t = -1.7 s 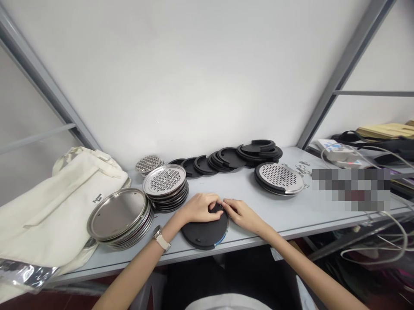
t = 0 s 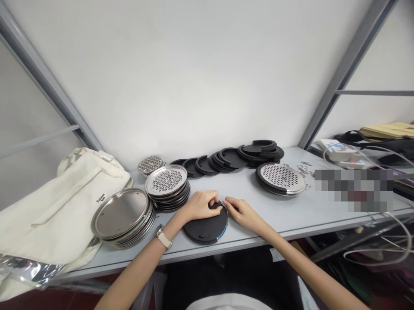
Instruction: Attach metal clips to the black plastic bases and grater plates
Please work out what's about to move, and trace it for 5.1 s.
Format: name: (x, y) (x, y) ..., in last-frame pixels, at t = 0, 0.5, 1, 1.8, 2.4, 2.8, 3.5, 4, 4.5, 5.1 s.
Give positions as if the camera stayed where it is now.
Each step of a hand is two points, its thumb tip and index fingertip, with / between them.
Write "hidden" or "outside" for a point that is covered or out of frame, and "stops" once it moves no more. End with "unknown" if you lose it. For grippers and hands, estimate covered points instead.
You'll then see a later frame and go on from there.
left hand: (220, 208)/(217, 205) (220, 211)/(216, 211) (222, 212)/(214, 209) (221, 212)/(220, 207) (219, 209)/(220, 207) (221, 207)/(218, 200) (222, 211)/(222, 202) (222, 209)/(227, 200) (222, 210)/(227, 199) (221, 211)/(226, 197)
right hand: (223, 202)/(230, 213) (223, 202)/(228, 214) (224, 203)/(227, 214) (226, 208)/(229, 214) (227, 205)/(233, 212) (225, 203)/(232, 212) (224, 203)/(225, 212) (224, 203)/(222, 211) (224, 203)/(221, 210) (224, 203)/(225, 212)

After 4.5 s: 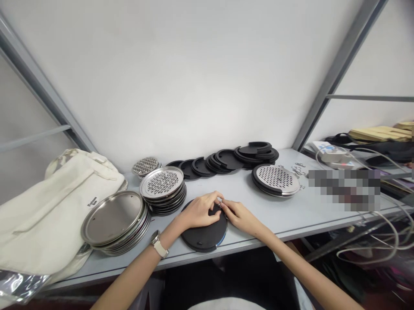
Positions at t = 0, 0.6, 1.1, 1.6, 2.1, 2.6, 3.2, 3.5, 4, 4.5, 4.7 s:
left hand: (218, 213)/(223, 201) (218, 214)/(222, 199) (218, 214)/(222, 198) (218, 213)/(221, 198) (218, 214)/(222, 198) (216, 206)/(218, 197) (218, 214)/(210, 214) (218, 217)/(212, 214) (218, 216)/(217, 209) stops
right hand: (221, 205)/(218, 212) (220, 205)/(221, 214) (221, 205)/(224, 215) (221, 205)/(224, 215) (221, 205)/(226, 215) (222, 202)/(230, 212) (221, 203)/(225, 215) (220, 206)/(220, 216) (220, 205)/(220, 215) (221, 206)/(223, 217) (222, 206)/(224, 217)

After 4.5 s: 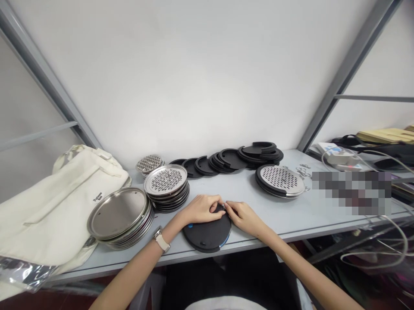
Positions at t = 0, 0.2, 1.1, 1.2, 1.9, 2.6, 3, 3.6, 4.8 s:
left hand: (223, 214)/(221, 209) (223, 214)/(222, 209) (222, 213)/(221, 209) (220, 210)/(220, 208) (220, 211)/(216, 210) (222, 213)/(224, 203) (224, 213)/(225, 203) (224, 213)/(224, 200) (222, 210)/(222, 200)
right hand: (225, 205)/(226, 216) (225, 205)/(227, 216) (225, 205)/(230, 215) (225, 204)/(231, 215) (225, 203)/(232, 214) (224, 204)/(224, 213) (225, 204)/(222, 212) (224, 204)/(225, 214) (227, 200)/(234, 211)

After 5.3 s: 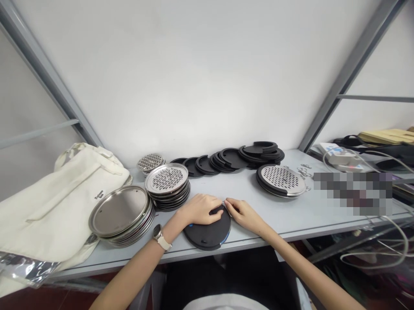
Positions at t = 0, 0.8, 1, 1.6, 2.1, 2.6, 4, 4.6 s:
left hand: (221, 211)/(217, 211) (222, 211)/(216, 210) (223, 210)/(223, 203) (222, 210)/(228, 198) (224, 209)/(228, 197) (224, 209)/(228, 199) (225, 209)/(227, 195) (225, 209)/(227, 194)
right hand: (225, 203)/(231, 213) (226, 203)/(228, 214) (226, 203)/(226, 212) (226, 202)/(225, 211) (227, 202)/(225, 209) (227, 201)/(224, 208) (227, 201)/(227, 211) (226, 201)/(229, 212)

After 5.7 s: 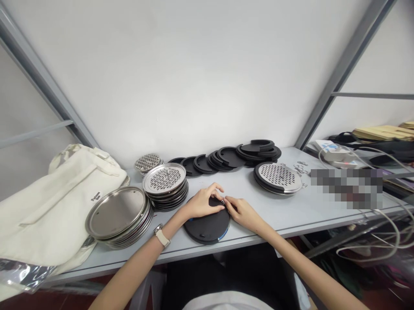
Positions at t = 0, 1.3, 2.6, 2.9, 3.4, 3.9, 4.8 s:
small metal clip: (224, 200) (224, 201) (225, 200) (225, 201) (233, 197) (233, 200) (224, 198)
left hand: (222, 208)/(225, 194) (223, 208)/(220, 198) (224, 208)/(220, 198) (224, 208)/(220, 197) (219, 199)/(219, 193) (217, 200)/(212, 199) (222, 208)/(219, 209)
right hand: (225, 201)/(225, 210) (225, 202)/(227, 211) (227, 203)/(232, 212) (226, 204)/(231, 212) (235, 198)/(240, 208) (234, 200)/(241, 209) (225, 200)/(230, 210)

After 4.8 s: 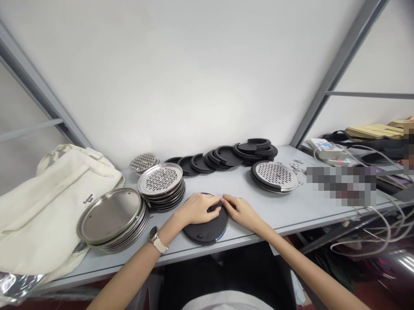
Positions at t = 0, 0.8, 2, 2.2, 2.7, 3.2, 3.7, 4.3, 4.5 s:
right hand: (222, 200)/(227, 210) (222, 200)/(226, 211) (224, 203)/(225, 212) (224, 203)/(228, 213) (226, 202)/(228, 208) (226, 202)/(226, 205) (225, 202)/(223, 202) (226, 200)/(226, 203) (228, 198)/(230, 204)

